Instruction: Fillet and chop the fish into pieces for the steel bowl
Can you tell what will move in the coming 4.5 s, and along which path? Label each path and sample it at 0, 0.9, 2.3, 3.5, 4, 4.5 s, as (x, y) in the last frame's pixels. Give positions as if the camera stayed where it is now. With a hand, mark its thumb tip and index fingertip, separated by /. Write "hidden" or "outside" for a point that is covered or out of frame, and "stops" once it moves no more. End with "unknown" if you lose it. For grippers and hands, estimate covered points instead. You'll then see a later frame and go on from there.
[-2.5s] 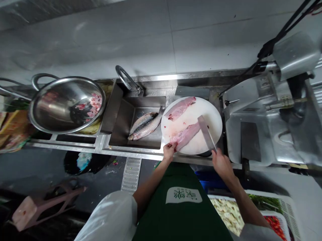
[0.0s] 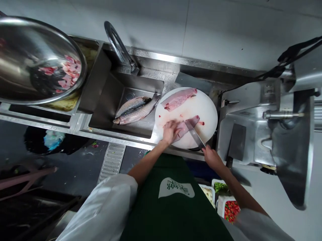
steel cleaver: (195, 135) (187, 135) (166, 117) (181, 127) (168, 122) (167, 121)
pink fish fillet: (185, 127) (183, 127) (196, 120) stops
left hand: (179, 130)/(178, 124) (166, 127)/(165, 132) (163, 129)/(160, 131) (170, 135)/(171, 127) (168, 131)/(171, 130) (168, 131)/(171, 129)
right hand: (203, 149)/(203, 150) (195, 149)/(196, 150) (174, 131)/(175, 133) (186, 141)/(187, 142) (174, 137)/(176, 138) (174, 139)/(175, 139)

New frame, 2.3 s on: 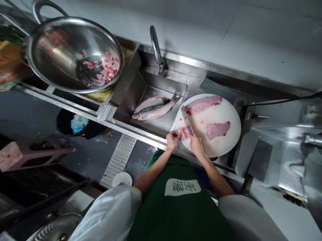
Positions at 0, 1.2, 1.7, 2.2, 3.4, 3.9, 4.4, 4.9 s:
steel cleaver: (187, 122) (200, 134) (188, 127) (188, 125) (195, 140) (195, 138) (194, 142) (195, 131)
left hand: (183, 133)/(179, 134) (188, 140)/(190, 132) (187, 136)/(189, 135) (186, 135)/(189, 135) (188, 136)/(191, 135) (199, 115)/(199, 114) (219, 124)/(214, 126) (182, 133)/(177, 133)
right hand: (193, 137)/(193, 139) (203, 149)/(204, 151) (193, 143)/(194, 144) (192, 145)/(192, 145) (197, 154)/(197, 156) (199, 150)/(198, 150) (197, 153)/(195, 153) (201, 148)/(200, 149)

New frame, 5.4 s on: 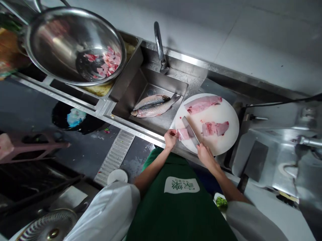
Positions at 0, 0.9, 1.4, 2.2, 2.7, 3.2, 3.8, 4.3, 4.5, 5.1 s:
steel cleaver: (191, 132) (195, 122) (188, 127) (196, 119) (179, 128) (201, 140) (192, 136) (189, 133) (187, 132) (231, 125)
pink fish fillet: (215, 129) (215, 129) (215, 129) (215, 129) (211, 125) (206, 121) (209, 131) stops
left hand: (180, 131)/(176, 133) (182, 130)/(179, 131) (186, 136)/(187, 135) (184, 134)/(185, 135) unknown
right hand: (197, 146)/(197, 147) (201, 139)/(201, 140) (193, 142)/(193, 143) (198, 133)/(197, 134) (188, 149)/(185, 148) (202, 152)/(200, 152) (196, 148)/(194, 148) unknown

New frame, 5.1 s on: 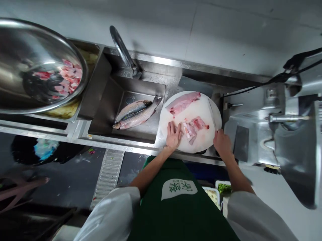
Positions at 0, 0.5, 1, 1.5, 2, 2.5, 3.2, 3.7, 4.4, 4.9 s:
steel cleaver: (213, 116) (222, 135) (211, 135) (198, 134) (121, 107) (74, 77) (195, 141) (190, 138) (190, 129) (195, 135)
pink fish fillet: (194, 128) (196, 128) (199, 126) (198, 123) (100, 82) (22, 76) hidden hidden hidden hidden
pink fish fillet: (183, 103) (183, 103) (183, 103) (183, 103) (183, 103) (183, 103) (184, 103) (181, 123) (180, 118) (180, 122)
left hand: (181, 133)/(181, 124) (203, 127)/(205, 122) (197, 130)/(196, 119) (200, 133)/(200, 123) (125, 100)/(115, 80) (26, 67)/(30, 68) (182, 108)/(177, 108) (173, 122)/(170, 126) (176, 130)/(177, 131) (182, 124)/(187, 120)
right hand: (215, 133)/(215, 133) (219, 147)/(221, 153) unknown

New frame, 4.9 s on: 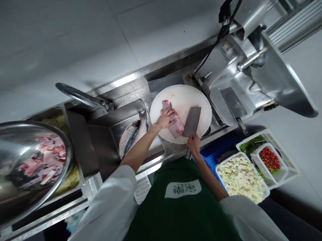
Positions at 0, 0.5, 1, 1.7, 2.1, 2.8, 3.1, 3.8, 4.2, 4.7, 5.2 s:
steel cleaver: (192, 123) (194, 123) (182, 127) (194, 114) (168, 121) (183, 129) (177, 128) (161, 125) (188, 135) (168, 125) (167, 124)
pink fish fillet: (173, 120) (168, 125) (147, 122) (174, 125) (171, 126) stops
left hand: (175, 121)/(177, 115) (168, 125)/(166, 125) (145, 116)/(146, 118) (172, 133)/(173, 132) (170, 134)/(173, 132) (170, 135)/(173, 133) (168, 136)/(172, 133) (169, 137)/(172, 133) (162, 139)/(165, 138) (150, 128)/(149, 130) (158, 127)/(159, 127)
right hand: (191, 135)/(189, 136) (194, 134)/(193, 136) (189, 138)/(190, 138) (201, 127)/(202, 128) (181, 128)/(181, 128) (192, 133)/(193, 133) (190, 134)/(191, 133) (178, 133)/(181, 132) (203, 143)/(206, 142) (178, 135)/(180, 135) (177, 133)/(180, 134)

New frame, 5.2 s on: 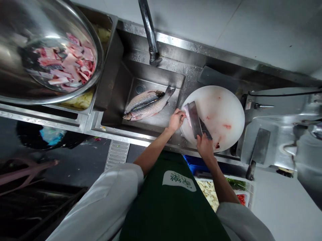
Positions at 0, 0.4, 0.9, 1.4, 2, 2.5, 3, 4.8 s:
steel cleaver: (195, 120) (193, 115) (185, 104) (184, 105) (180, 98) (183, 102) (184, 102) (241, 160)
left hand: (185, 116)/(185, 117) (184, 116)/(186, 118) (182, 115)/(184, 117) (183, 114)/(183, 116) (182, 116)/(182, 119) (182, 115)/(183, 117) (180, 116)/(180, 119) (196, 128)/(201, 123)
right hand: (198, 135)/(198, 137) (198, 133)/(200, 134) (192, 117)/(193, 118) (193, 117)/(194, 119) (189, 112)/(190, 113) (192, 115)/(194, 116) (192, 114)/(193, 116) (235, 173)/(232, 175)

